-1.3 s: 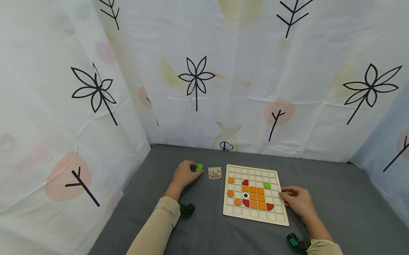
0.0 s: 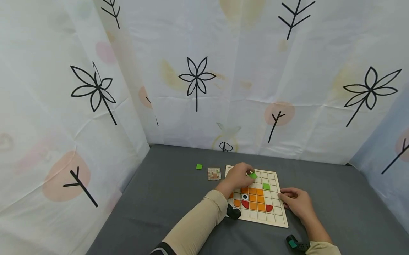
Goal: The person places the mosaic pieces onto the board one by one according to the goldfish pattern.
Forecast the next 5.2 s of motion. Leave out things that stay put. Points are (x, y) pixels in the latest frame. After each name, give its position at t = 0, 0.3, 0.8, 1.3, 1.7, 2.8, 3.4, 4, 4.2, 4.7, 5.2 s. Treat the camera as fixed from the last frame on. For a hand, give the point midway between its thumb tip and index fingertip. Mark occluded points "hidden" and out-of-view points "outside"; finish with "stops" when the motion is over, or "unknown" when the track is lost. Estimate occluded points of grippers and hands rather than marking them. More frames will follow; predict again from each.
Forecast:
green square mosaic tile: (253, 176) (258, 180) (261, 180) (263, 181) stops
left hand: (254, 177) (259, 180) (261, 181) (262, 183) (264, 182) (265, 185) (265, 185) (253, 177) (243, 172) (212, 164) (197, 167)

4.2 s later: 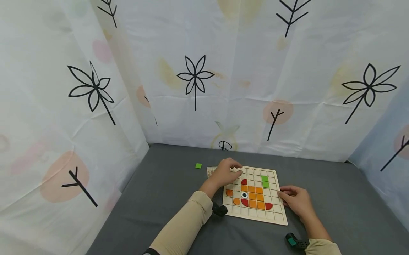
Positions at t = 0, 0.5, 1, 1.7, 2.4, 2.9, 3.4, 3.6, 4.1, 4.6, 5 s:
green square mosaic tile: (198, 166) (198, 166) (198, 166) (199, 165) (203, 166) (215, 165) (239, 168) (249, 172) (265, 182) (268, 185) (269, 185)
left hand: (242, 171) (211, 163) (197, 166) (196, 167) (200, 167) (213, 166) (238, 170) (248, 173) (264, 182) (267, 186) (266, 186)

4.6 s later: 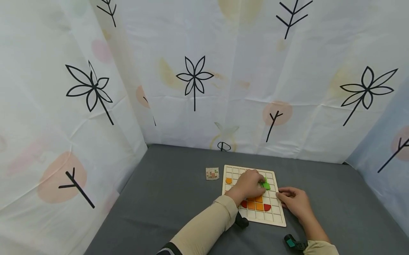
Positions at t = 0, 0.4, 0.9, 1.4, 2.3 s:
left hand: (266, 187) (264, 188) (269, 189) (271, 188) (255, 187)

